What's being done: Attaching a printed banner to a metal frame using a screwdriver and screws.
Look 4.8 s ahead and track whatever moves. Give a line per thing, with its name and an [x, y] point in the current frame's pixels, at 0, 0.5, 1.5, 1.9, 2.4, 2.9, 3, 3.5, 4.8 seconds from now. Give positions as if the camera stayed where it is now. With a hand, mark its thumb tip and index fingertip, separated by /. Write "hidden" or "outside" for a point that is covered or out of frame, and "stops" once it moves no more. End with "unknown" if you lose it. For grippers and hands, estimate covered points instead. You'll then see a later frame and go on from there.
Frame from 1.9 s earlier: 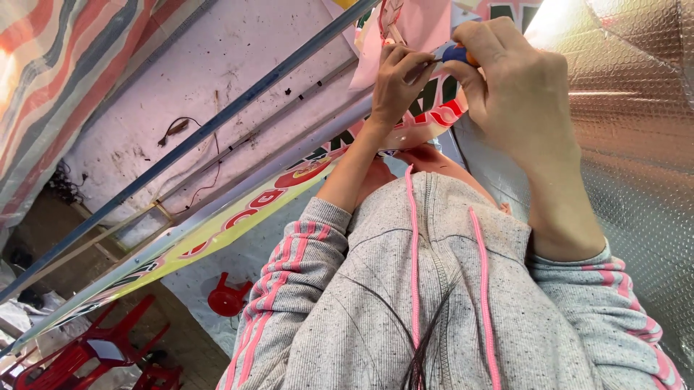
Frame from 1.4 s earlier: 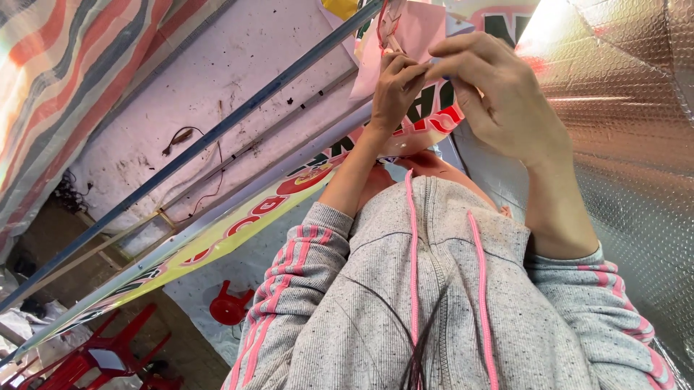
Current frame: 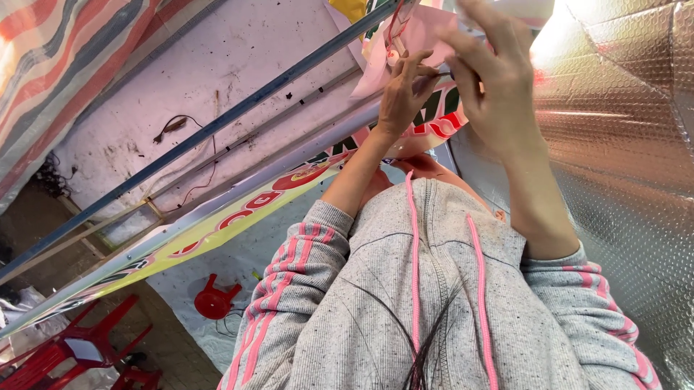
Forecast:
blue and orange screwdriver: [449, 74] [460, 96] [483, 80] [481, 77] [477, 68] [483, 72] [485, 73] [463, 66] [462, 78]
left hand: [440, 79]/[430, 52] [436, 79]/[431, 57] [439, 82]/[434, 56] [439, 80]/[432, 58] [439, 78]/[432, 57] [441, 77]/[434, 59] [444, 79]/[433, 60] [440, 76]/[433, 59] [433, 76]/[438, 76]
right hand: [448, 55]/[442, 37] [441, 116]/[443, 91] [464, 72]/[469, 71] [491, 82]/[480, 55] [476, 51]/[482, 56] [468, 56]/[502, 50] [477, 51]/[495, 49] [468, 83]/[460, 58] [456, 86]/[454, 65]

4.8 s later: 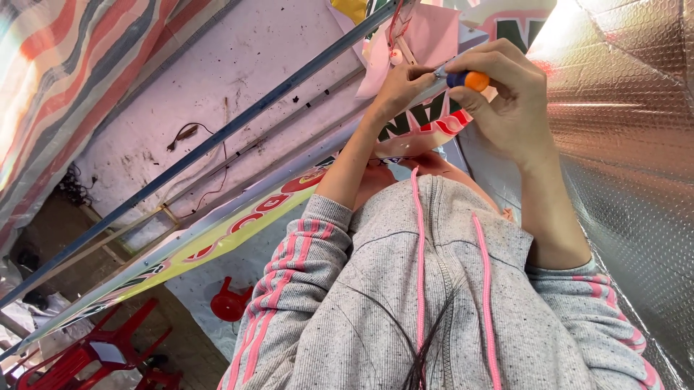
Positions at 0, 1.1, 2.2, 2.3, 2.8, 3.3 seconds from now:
blue and orange screwdriver: [458, 78] [476, 76] [471, 81] [471, 82] [488, 81] [465, 77]
right hand: [451, 86]/[449, 66] [485, 89]/[475, 60] [475, 88]/[464, 73] [465, 87]/[471, 73] [466, 67]/[462, 58] [467, 86]/[461, 63]

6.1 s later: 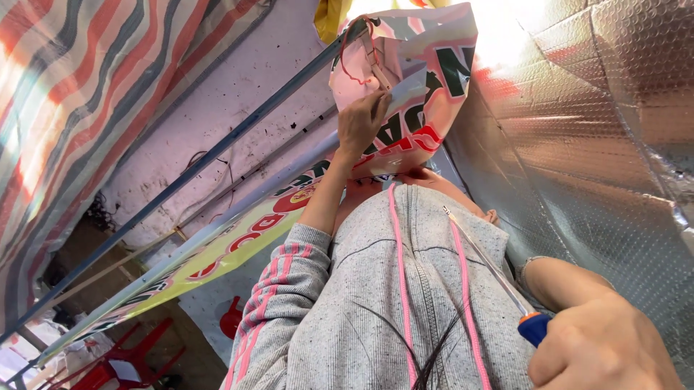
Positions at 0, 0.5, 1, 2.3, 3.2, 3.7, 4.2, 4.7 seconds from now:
blue and orange screwdriver: hidden [409, 147] [389, 129] [406, 156] [385, 144] [372, 153] [282, 176] [283, 181]
yellow and pink printed banner: [295, 202] [293, 193] [275, 204] [265, 177] [257, 169] [257, 176] [199, 222] [184, 246]
long metal frame: [233, 179] [248, 165] [217, 167] [200, 136] [201, 133] [196, 149] [155, 196] [168, 212]
left hand: [388, 100]/[387, 94] [230, 185]/[203, 197] [233, 172]/[224, 177] [211, 131]/[208, 146] [201, 137]/[203, 143] [206, 150]/[206, 154] [233, 197]/[196, 183] [139, 273]/[121, 264]

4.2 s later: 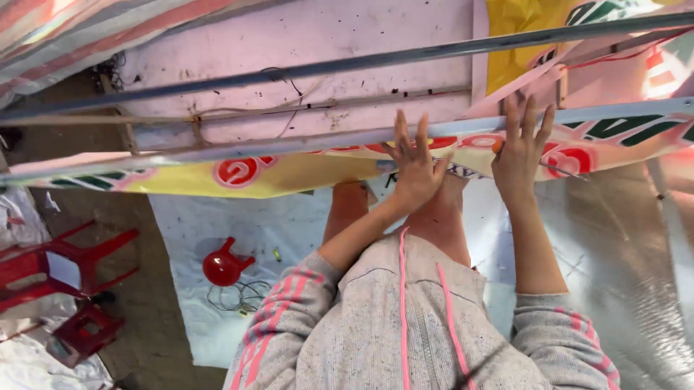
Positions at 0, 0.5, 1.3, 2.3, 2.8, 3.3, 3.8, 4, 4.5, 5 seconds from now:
blue and orange screwdriver: [526, 157] [493, 158] [504, 235] [553, 281] [553, 226] [565, 191] [570, 132] [563, 100] [479, 256] [454, 312]
yellow and pink printed banner: [374, 160] [323, 178] [336, 203] [307, 239] [318, 214] [359, 200] [389, 175] [398, 160] [384, 135] [370, 129]
long metal frame: [352, 108] [325, 130] [351, 181] [313, 226] [320, 198] [323, 166] [341, 118] [343, 85] [291, 35] [258, 8]
left hand: [449, 154]/[422, 117] [234, 183]/[221, 164] [239, 207]/[229, 213] [254, 286]/[245, 271] [264, 265]/[257, 250] [261, 203]/[248, 221] [263, 147]/[253, 174] [264, 113]/[252, 142] [266, 43]/[257, 67] [276, 37]/[260, 21]
right hand: [504, 148]/[514, 103] [497, 156]/[491, 142] [506, 233]/[498, 220] [548, 279]/[541, 264] [545, 232]/[539, 214] [552, 181]/[544, 163] [551, 123]/[554, 99] [560, 101]/[590, 51] [476, 258]/[483, 237] [445, 301]/[448, 288]

